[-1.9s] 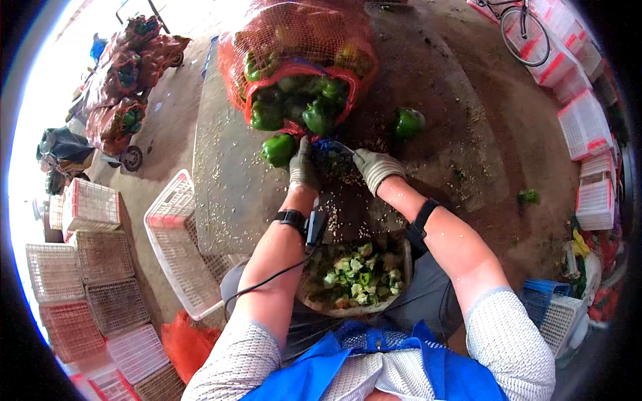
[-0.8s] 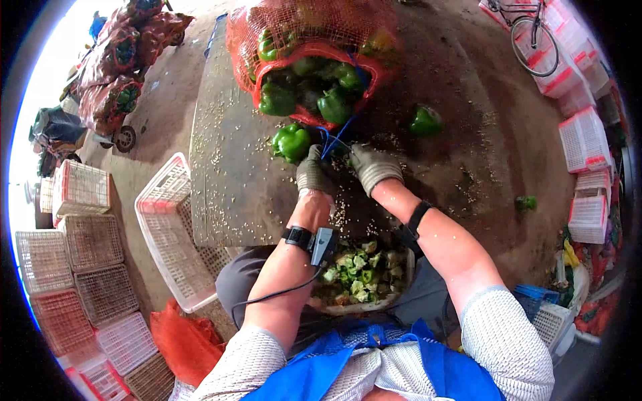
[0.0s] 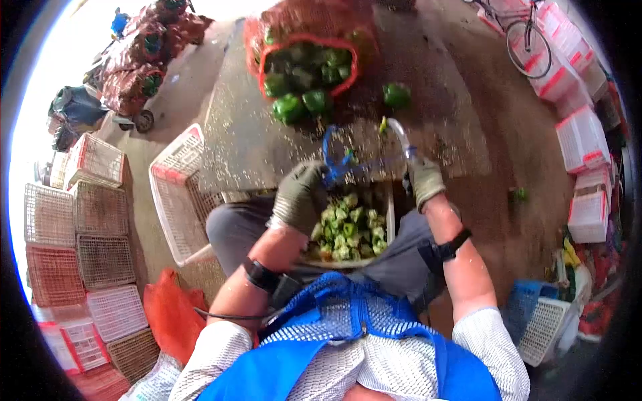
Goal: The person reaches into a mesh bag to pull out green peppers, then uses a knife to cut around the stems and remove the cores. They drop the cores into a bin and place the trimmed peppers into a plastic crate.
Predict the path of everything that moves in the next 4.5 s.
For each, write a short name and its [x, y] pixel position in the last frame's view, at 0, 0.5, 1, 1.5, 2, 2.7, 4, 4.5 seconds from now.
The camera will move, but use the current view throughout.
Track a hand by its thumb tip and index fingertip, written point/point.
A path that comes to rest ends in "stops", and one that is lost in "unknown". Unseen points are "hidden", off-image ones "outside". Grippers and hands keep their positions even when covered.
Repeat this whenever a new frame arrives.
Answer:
curved knife: [403, 138] [409, 150] [415, 151] [418, 155] [420, 154] [409, 157] [383, 162] [415, 156]
blue string: [334, 163] [299, 201] [340, 174] hidden hidden [327, 193] [351, 242] [363, 204]
left hand: [317, 163]/[322, 169] [340, 205]/[314, 195] [360, 213]/[357, 194] [339, 192]/[338, 184] [322, 195]/[328, 185] [327, 206]/[327, 200] [350, 188]/[341, 180] [359, 231]/[360, 221]
right hand: [411, 153]/[403, 163] [414, 162]/[406, 171] [420, 163]/[412, 163] [422, 166]/[415, 178] [423, 167]/[417, 175] [415, 170]/[410, 173] [393, 173]/[391, 181] [421, 169]/[414, 177]

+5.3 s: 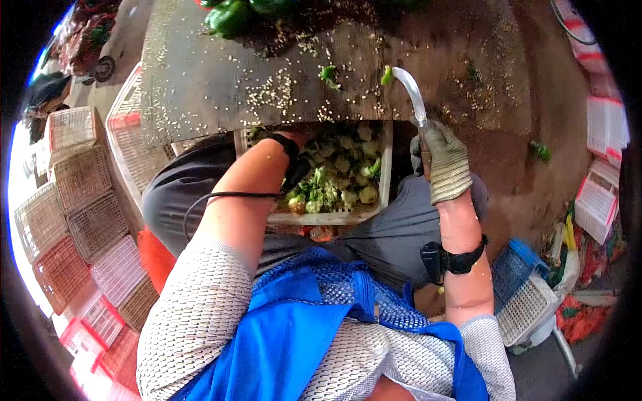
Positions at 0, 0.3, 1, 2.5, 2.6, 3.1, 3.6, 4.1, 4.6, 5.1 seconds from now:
curved knife: [415, 98] [434, 98] [350, 170] [345, 93] [353, 109] [231, 108] [166, 95] [183, 97] [314, 105] outside
green bell pepper: [229, 18] [229, 18] [229, 18] [242, 18] [229, 38] [181, 105] [143, 97] [151, 69] [179, 72] [269, 38]
left hand: [318, 123]/[314, 111] [333, 151]/[330, 130] [318, 167]/[335, 135] [256, 33]/[252, 5] [237, 42]/[230, 12] [210, 160]/[157, 62] [162, 119]/[120, 72] [118, 73]/[139, 57] [134, 58]/[179, 40] [218, 27]/[284, 24]
right hand: [427, 124]/[416, 125] [440, 126]/[431, 127] [362, 203]/[364, 190] [357, 129]/[349, 126] [361, 147]/[352, 141] [241, 166]/[250, 140] [171, 141]/[176, 130] [190, 133]/[195, 125] [307, 147]/[320, 135] [255, 79]/[277, 7]

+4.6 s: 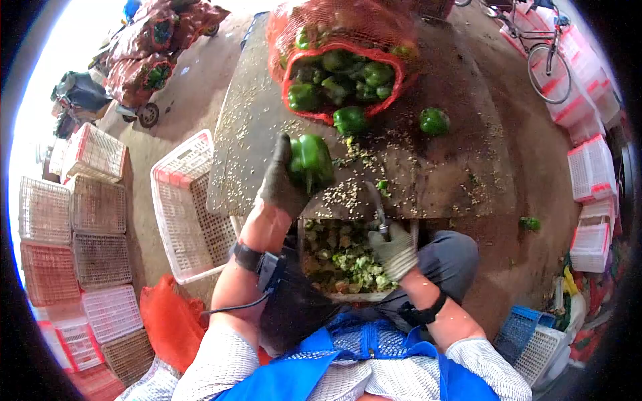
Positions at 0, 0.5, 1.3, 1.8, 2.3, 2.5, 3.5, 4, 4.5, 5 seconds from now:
curved knife: [378, 206] [403, 141] [391, 126] [394, 134] [380, 153] [381, 163] [373, 144] [370, 154] [402, 141] [408, 157]
green bell pepper: [310, 162] [385, 157] [361, 165] [371, 173] [361, 182] [370, 186] [363, 164] [363, 179] [386, 179] [387, 190]
green pepper half: hidden hidden [342, 156] [237, 159] [224, 231] stops
pepper core with stem: hidden hidden hidden hidden hidden hidden hidden hidden [349, 212] [351, 193]
left hand: [279, 135]/[316, 140] [372, 150]/[382, 152] [314, 128]/[353, 140] [201, 141]/[223, 143] [359, 210]/[355, 182] [364, 198]/[367, 196] [372, 174]/[369, 160] [360, 194]/[370, 190] [352, 232]/[368, 218] [350, 191]/[357, 192]
right hand: [372, 234]/[379, 227] [378, 184]/[387, 143] [365, 172]/[361, 144] [379, 174]/[368, 157] [363, 188]/[359, 167] [363, 193]/[366, 180] [355, 182]/[359, 159] [355, 202]/[356, 165] [392, 181]/[380, 161] [385, 197]/[382, 173]

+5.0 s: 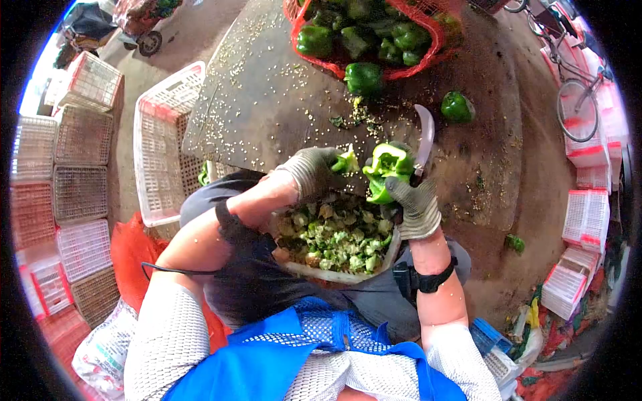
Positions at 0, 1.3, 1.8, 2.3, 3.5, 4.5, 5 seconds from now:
curved knife: [425, 140] [415, 144] [434, 154] [415, 161] [404, 145] [374, 151] [384, 154]
green bell pepper: [389, 171] [318, 131] [173, 162] [173, 162] hidden hidden hidden
green bell pepper: [363, 78] [363, 78] [363, 78] [363, 78] [374, 124] [380, 114] [350, 95]
white plastic crate: [171, 145] [171, 145] [174, 153] [182, 210] [166, 195] stops
pepper core with stem: [346, 161] [340, 185] stops
left hand: [345, 159]/[353, 163] [293, 202]/[299, 163] [200, 219]/[203, 197] [204, 287]/[202, 275] [389, 144]/[372, 105] [393, 127]/[372, 94] [330, 60]/[350, 76]
right hand: [386, 179]/[388, 149] [408, 191]/[375, 169] [424, 186]/[404, 168] [392, 186]/[384, 181] [390, 182]/[389, 176] [359, 163]/[357, 154] [367, 180]/[372, 186]

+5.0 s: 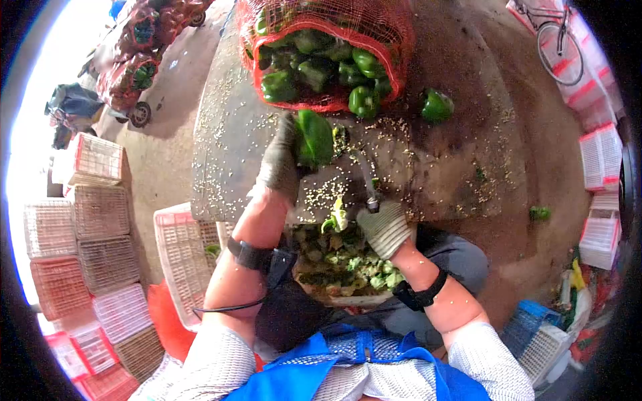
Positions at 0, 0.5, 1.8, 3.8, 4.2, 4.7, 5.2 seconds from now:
curved knife: [367, 180] [384, 146] [380, 151] [379, 199] [403, 183] [386, 161] [380, 171]
green bell pepper: [313, 138] [355, 169] [347, 187] [193, 245] hidden hidden hidden
green pepper half: hidden hidden [302, 152] [312, 166] [312, 166] [344, 151] [370, 188]
left hand: [282, 114]/[311, 118] [346, 163]/[340, 144] [284, 129]/[283, 123] [204, 274]/[198, 254] [260, 202]/[242, 195] [340, 174]/[331, 164] [363, 212]/[366, 199]
right hand: [357, 210]/[364, 214] [360, 191]/[360, 162] [357, 187]/[356, 179] [359, 243]/[338, 224] [381, 214]/[369, 207] [369, 201]/[371, 190] [359, 210]/[362, 178]

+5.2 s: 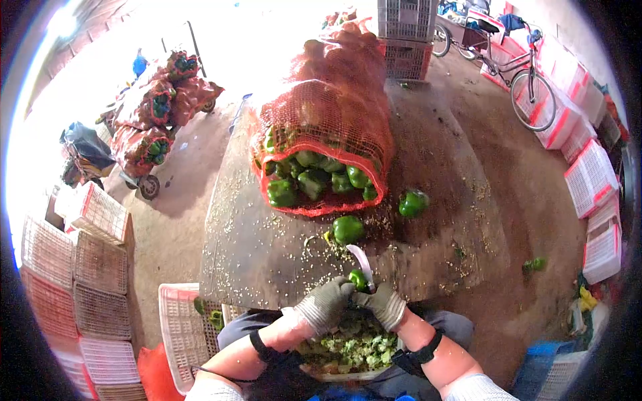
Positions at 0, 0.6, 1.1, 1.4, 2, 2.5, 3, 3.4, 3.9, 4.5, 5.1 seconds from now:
curved knife: [364, 266] [353, 269] [377, 256] [387, 249] [381, 254] [401, 242] [381, 265] [378, 278] [375, 278] [352, 278] [352, 280]
green bell pepper: [283, 191] [283, 191] [283, 191] [283, 191] [283, 191] [283, 191] [283, 191] [283, 191] [283, 191] [296, 206] [337, 269]
green pepper half: [357, 280] [351, 303] [362, 293] [366, 285] [363, 299] [378, 280] [368, 295] [206, 341] hidden hidden hidden
left hand: [352, 298]/[354, 288] [349, 330]/[353, 312] [363, 311]/[371, 302] [364, 302]/[357, 296] [347, 318]/[358, 310] [345, 298]/[348, 272] [360, 319]/[361, 297] [214, 346]/[201, 331] [296, 233]/[291, 202] [309, 210]/[313, 200] [355, 285]/[324, 244]
right hand: [348, 297]/[351, 272] [346, 302]/[339, 294] [363, 287]/[359, 281] [366, 280]/[366, 273] [363, 288]/[364, 280] [378, 269]/[382, 266] [357, 296]/[357, 291] [358, 311]/[353, 304] [364, 306]/[364, 298] [345, 302]/[351, 296] [344, 304]/[345, 285]

